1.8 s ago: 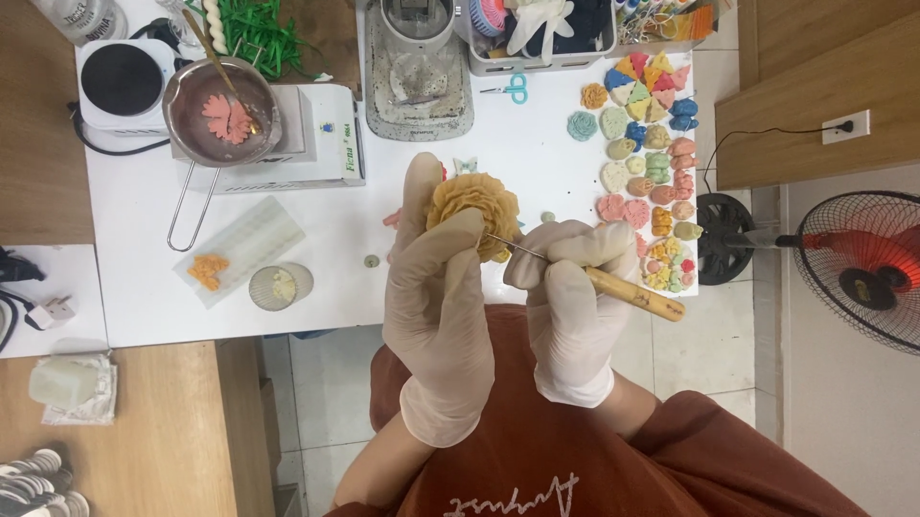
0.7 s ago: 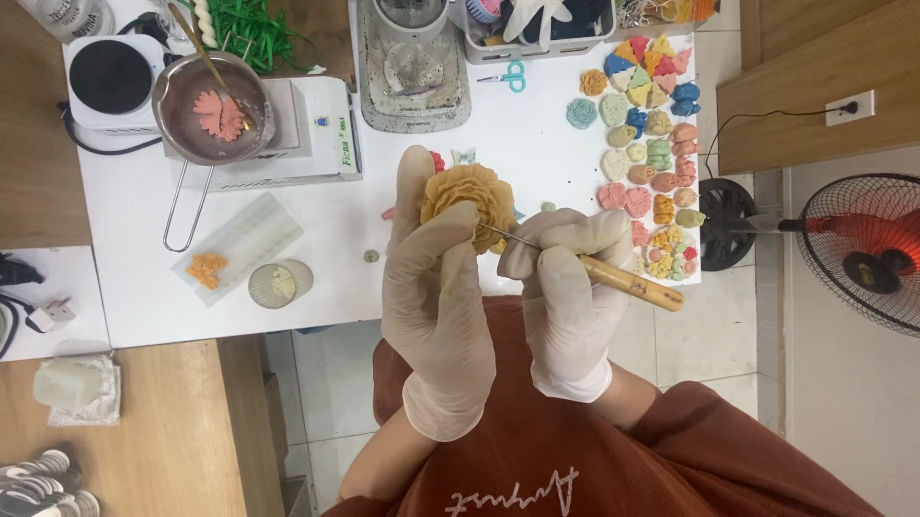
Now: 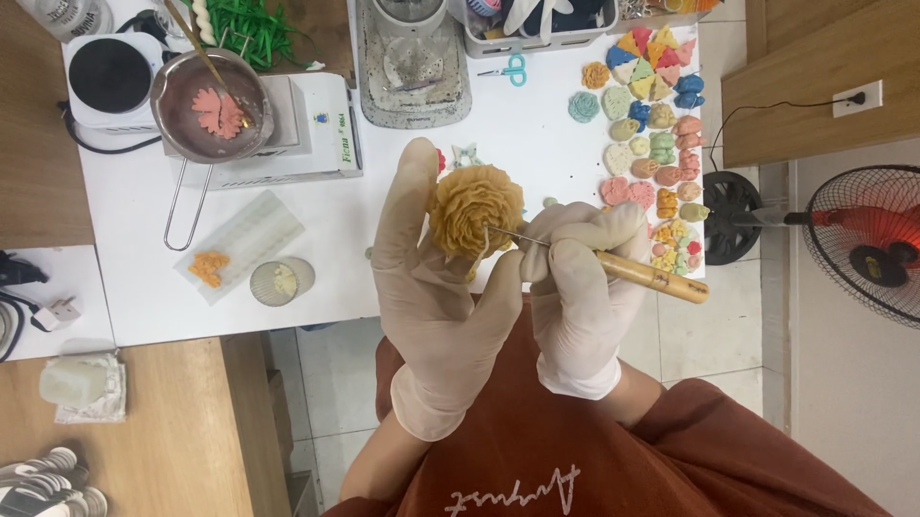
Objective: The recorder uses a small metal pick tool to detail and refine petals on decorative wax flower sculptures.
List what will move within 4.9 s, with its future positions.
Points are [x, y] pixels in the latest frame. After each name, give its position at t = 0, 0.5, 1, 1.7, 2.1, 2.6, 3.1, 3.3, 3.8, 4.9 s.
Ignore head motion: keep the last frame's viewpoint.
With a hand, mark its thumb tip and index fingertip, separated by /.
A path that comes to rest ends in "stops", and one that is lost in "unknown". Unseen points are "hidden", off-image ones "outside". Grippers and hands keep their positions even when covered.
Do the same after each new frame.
yellow wax flower: [476, 210] [487, 227] [487, 229] [461, 201] [440, 201] [450, 239] stops
metal pick with wooden handle: [601, 261] [620, 282] [629, 298] [611, 289] [652, 259] [604, 261] [592, 269] [587, 267] [584, 258] [582, 258]
left hand: [507, 263]/[419, 183] [519, 266]/[446, 187] [513, 269]/[446, 190] [497, 233]/[425, 144] [435, 215]/[432, 145] [368, 238]/[471, 139] [379, 247]/[474, 153] [380, 246]/[471, 153] [376, 243]/[475, 160] [377, 245]/[473, 164]
right hand: [563, 245]/[567, 249] [576, 251]/[594, 271] [580, 264]/[602, 273] [551, 252]/[571, 240] [610, 232]/[619, 241] [563, 244]/[570, 256] [555, 262]/[554, 271] [550, 262]/[549, 272] [547, 254]/[553, 268] [537, 250]/[537, 270]

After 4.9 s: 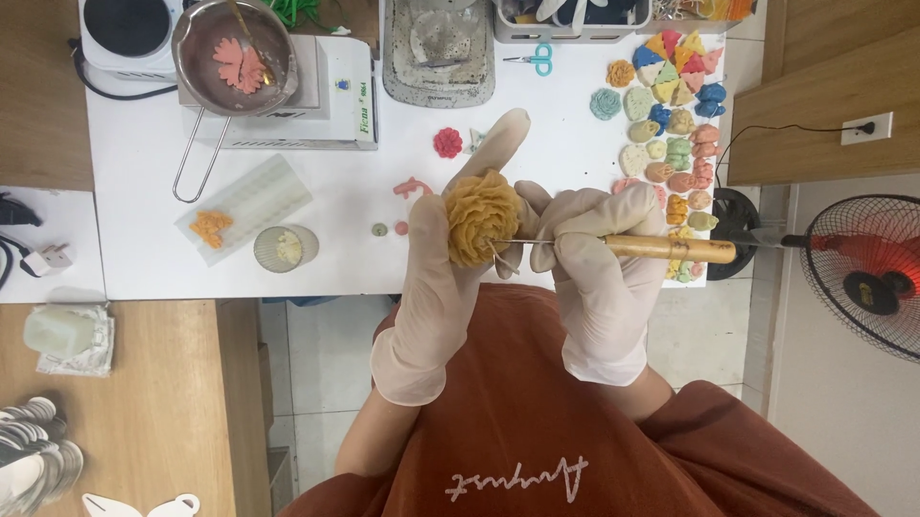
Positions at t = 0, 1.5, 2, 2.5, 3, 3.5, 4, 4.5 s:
yellow wax flower: [482, 217] [480, 212] [480, 210] [457, 192] [469, 187] [480, 193] [533, 230] [581, 222]
metal pick with wooden handle: [615, 246] [615, 294] [607, 288] [633, 275] [543, 243] [576, 217] [571, 244] [625, 229]
left hand: [415, 203]/[512, 137] [426, 205]/[509, 144] [438, 210]/[504, 153] [403, 165]/[490, 133] [419, 164]/[496, 137] [444, 169]/[506, 157] [513, 203]/[543, 217] [551, 199]/[577, 216]
right hand: [569, 233]/[566, 253] [551, 253]/[559, 261] [534, 248]/[557, 252] [552, 227]/[566, 224] [471, 216]/[504, 209] [507, 191]/[542, 182] [526, 261]/[562, 220] [580, 246]/[615, 208]

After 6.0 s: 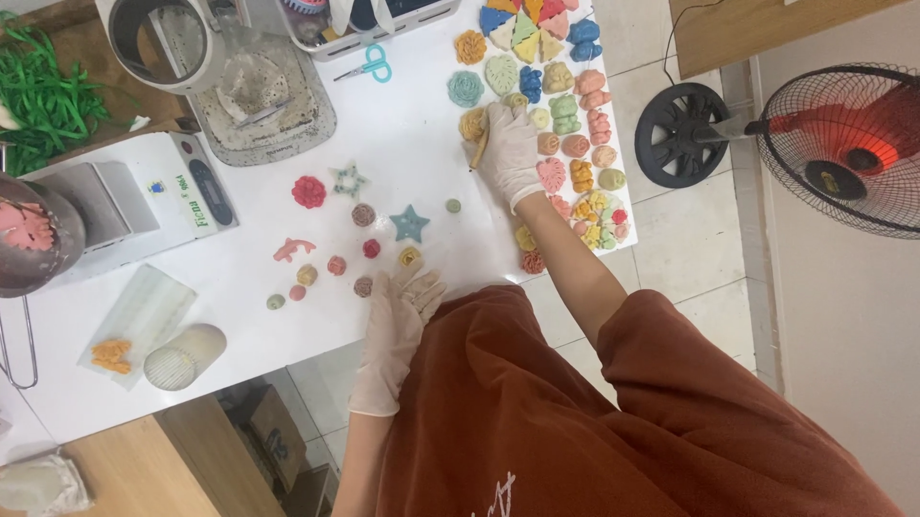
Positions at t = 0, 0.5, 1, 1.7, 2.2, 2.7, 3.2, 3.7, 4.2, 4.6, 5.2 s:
metal pick with wooden handle: [482, 141] [532, 174] [493, 225] [330, 388] [194, 415] [272, 358] [412, 336] [459, 250] [417, 223] [410, 254] [410, 251]
left hand: [379, 273]/[421, 262] [371, 281]/[414, 270] [360, 294]/[392, 278] [277, 416]/[275, 392] [167, 425]/[167, 410] [144, 377]/[139, 364] [198, 364]/[183, 345] [234, 368]/[219, 353] [342, 487]/[295, 497] outside [409, 438]/[403, 461]
right hand: [467, 146]/[487, 121] [522, 157]/[532, 149] [477, 201]/[452, 200] [286, 391]/[297, 397] [188, 416]/[188, 412] [283, 367]/[282, 355] [404, 341]/[410, 317] [443, 256]/[453, 247] [419, 234]/[422, 211] [424, 269]/[413, 243] [415, 254]/[413, 243]

